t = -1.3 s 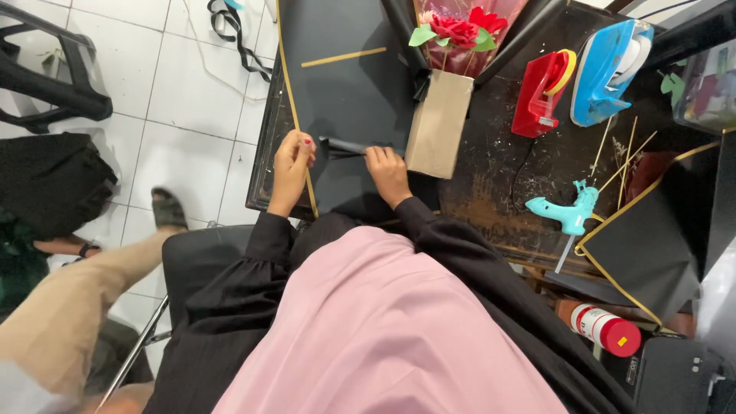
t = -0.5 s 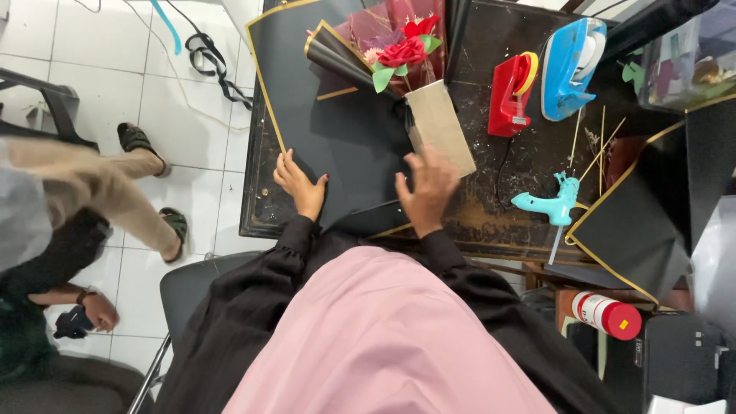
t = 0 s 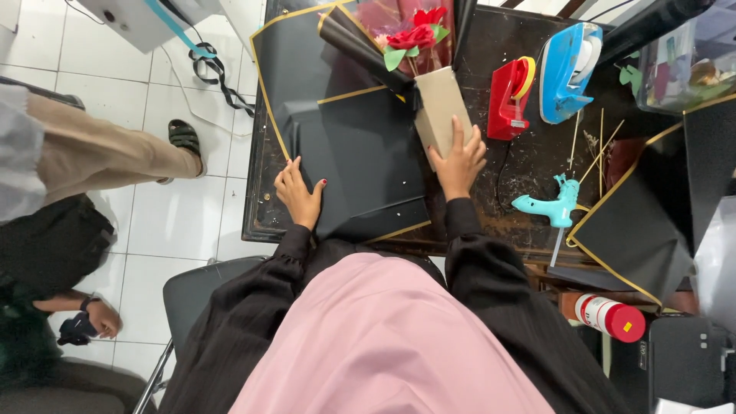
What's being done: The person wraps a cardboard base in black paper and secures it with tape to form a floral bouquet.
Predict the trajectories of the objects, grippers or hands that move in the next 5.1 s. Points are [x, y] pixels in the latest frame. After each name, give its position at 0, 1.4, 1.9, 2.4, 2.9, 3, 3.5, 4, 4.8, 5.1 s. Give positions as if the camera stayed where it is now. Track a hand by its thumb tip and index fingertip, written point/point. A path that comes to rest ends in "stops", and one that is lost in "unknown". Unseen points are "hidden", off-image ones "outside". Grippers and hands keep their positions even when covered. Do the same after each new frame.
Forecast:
small black gold-edged paper piece: [359, 159] [350, 173] [364, 134] [363, 161] [417, 193] [424, 200] [415, 192] [433, 196] [462, 202] [462, 202]
large black gold-bordered paper sheet: [301, 86] [301, 86] [315, 77] [315, 82] [322, 113] [318, 116] [302, 120] [306, 145] [317, 131] [334, 116]
flower bouquet with cardboard base: [440, 94] [471, 90] stops
left hand: [324, 181]/[298, 157] [305, 185]/[295, 156] [304, 155]/[288, 133] [326, 165]/[313, 166] [300, 160]/[262, 143] [286, 157]/[260, 141] [255, 146]/[244, 138] [249, 161]/[238, 119] [245, 113]/[239, 125] [331, 61]/[319, 77]
right hand: [432, 149]/[456, 117] [379, 186]/[364, 172] [402, 152]/[403, 140] [436, 157]/[403, 162] [453, 224]/[482, 204] [457, 220]/[497, 198] [393, 196]/[404, 169] [321, 125]/[326, 97] [389, 142]/[404, 91] [362, 140]/[364, 83]

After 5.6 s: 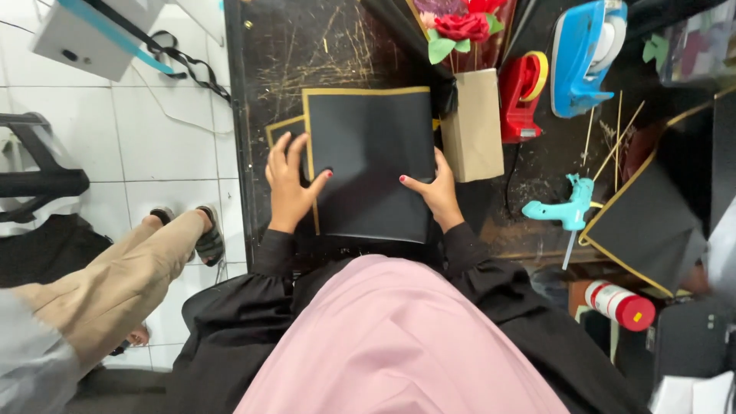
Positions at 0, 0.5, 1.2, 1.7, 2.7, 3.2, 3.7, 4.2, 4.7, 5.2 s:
large black gold-bordered paper sheet: [366, 163] [380, 172] [373, 179] [376, 179] [411, 201] [385, 200] [349, 180] [351, 182] [351, 183] [346, 178]
left hand: [329, 173]/[305, 136] [342, 191]/[334, 155] [321, 178]/[314, 149] [326, 183]/[325, 154] [365, 206]/[365, 177] [340, 208]/[338, 179] [301, 197]/[292, 169] [301, 199]/[291, 170] [301, 199]/[291, 171] [412, 193]/[411, 170]
right hand: [398, 176]/[426, 142] [406, 182]/[433, 146] [371, 199]/[382, 164] [403, 191]/[416, 170] [465, 218]/[475, 196] [434, 211]/[434, 191] [396, 182]/[394, 161] [390, 180]/[385, 163] [404, 174]/[408, 148] [405, 178]/[425, 141]

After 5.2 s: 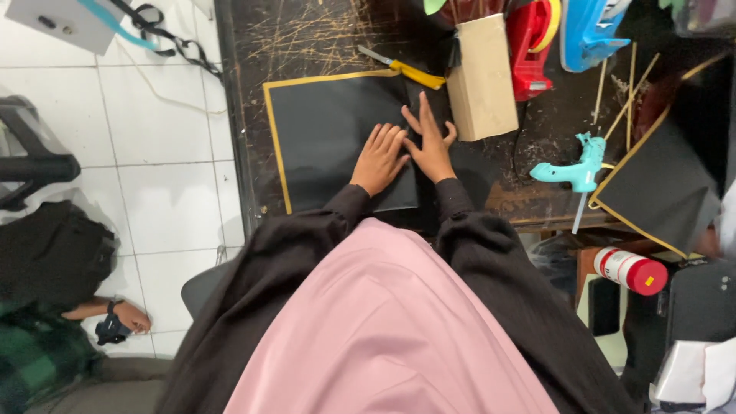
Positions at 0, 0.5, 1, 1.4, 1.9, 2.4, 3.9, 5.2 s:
yellow utility knife: [403, 69] [403, 69] [409, 75] [444, 156] [439, 174] [444, 237] [431, 226] [432, 209]
left hand: [409, 156]/[407, 130] [417, 171]/[412, 135] [416, 171]/[416, 132] [419, 198]/[418, 132] [428, 184]/[418, 132] stops
right hand: [402, 139]/[422, 95] [416, 107]/[410, 66] [420, 88]/[417, 68] [422, 173]/[442, 165] [418, 199]/[446, 183] [445, 244]/[444, 236] [430, 229]/[429, 217] [432, 221]/[430, 207]

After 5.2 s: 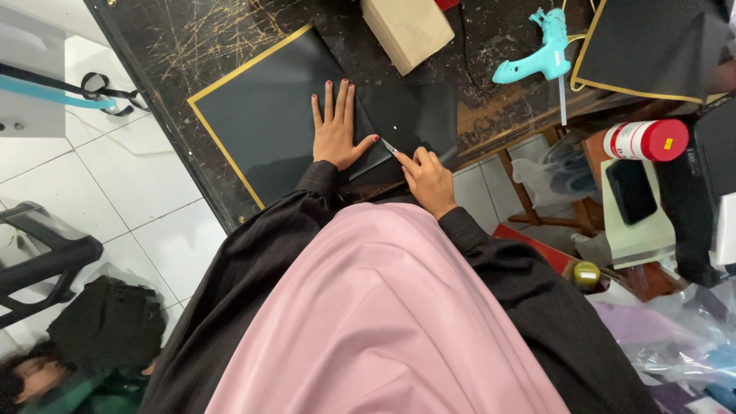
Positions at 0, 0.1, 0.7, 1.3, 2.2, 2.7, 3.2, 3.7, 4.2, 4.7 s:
yellow utility knife: [400, 156] [398, 155] [390, 141] [379, 115] [363, 83] [354, 63] [340, 41] [348, 47] stops
left hand: [382, 136]/[354, 85] [382, 136]/[353, 85] [381, 137]/[352, 85] [359, 120]/[352, 85] [358, 118]/[330, 47] [337, 96]/[320, 26] [338, 97]/[314, 20] [338, 88]/[312, 24] [338, 89]/[315, 32] [245, 166]/[232, 148]
right hand: [405, 168]/[396, 155] [402, 165]/[395, 153] [395, 151]/[387, 141] [384, 124]/[375, 114] [367, 94]/[357, 80] [358, 73]/[347, 59] [345, 54]/[336, 40] [362, 112]/[372, 88] [366, 121]/[368, 108] [379, 102]/[375, 87]

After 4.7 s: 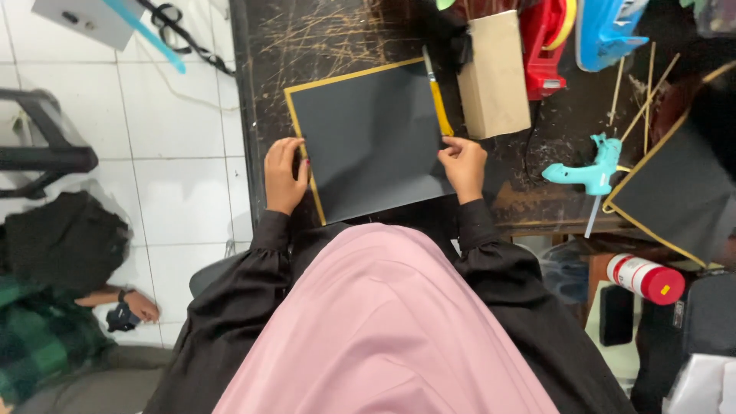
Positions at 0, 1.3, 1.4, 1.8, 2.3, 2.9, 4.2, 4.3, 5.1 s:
large black gold-bordered paper sheet: [370, 140] [335, 151] [334, 152] [333, 153] [334, 153] [334, 154] [333, 145] [331, 143] [304, 127]
yellow utility knife: [437, 97] [437, 97] [437, 97] [437, 97] [437, 97] [437, 97] [434, 93] [435, 95] [399, 203]
left hand: [306, 159]/[303, 140] [313, 172]/[311, 148] [311, 172]/[311, 147] [309, 172]/[306, 146] [312, 176]/[306, 150] [328, 159]/[316, 142] [383, 191]/[370, 143] [383, 187]/[368, 140] [368, 151]/[342, 117]
right hand: [444, 153]/[445, 139] [335, 168]/[329, 136] [335, 168]/[329, 136] [333, 172]/[326, 140] [344, 157]/[328, 136] [356, 158]/[359, 110] [429, 103]/[438, 80] [435, 106]/[441, 84] [408, 216]/[396, 200]

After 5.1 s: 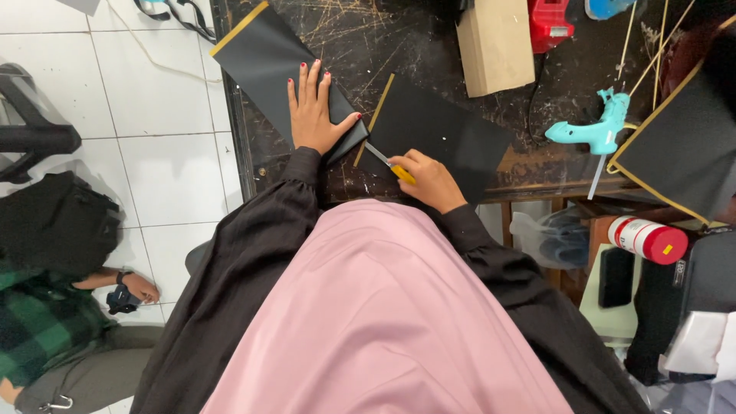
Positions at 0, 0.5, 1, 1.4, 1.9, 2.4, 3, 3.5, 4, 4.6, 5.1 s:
yellow utility knife: [394, 168] [380, 153] [378, 155] [380, 150] [382, 147] [383, 140] [370, 113] [357, 95] [351, 85] [332, 58] [312, 29]
left hand: [360, 112]/[330, 74] [360, 112]/[331, 75] [359, 112]/[331, 76] [365, 121]/[331, 76] [366, 122]/[331, 77] [366, 122]/[330, 75] [365, 121]/[322, 68] [328, 98]/[326, 73] [325, 102]/[306, 48] [301, 76]/[290, 29] [304, 78]/[275, 9]
right hand: [405, 180]/[392, 163] [390, 161]/[378, 150] [380, 165]/[372, 149] [386, 155]/[376, 146] [390, 153]/[378, 143] [390, 145]/[380, 136] [377, 117]/[365, 109] [365, 102]/[351, 92] [362, 92]/[346, 82] [344, 67]/[329, 58] [322, 38]/[307, 27]

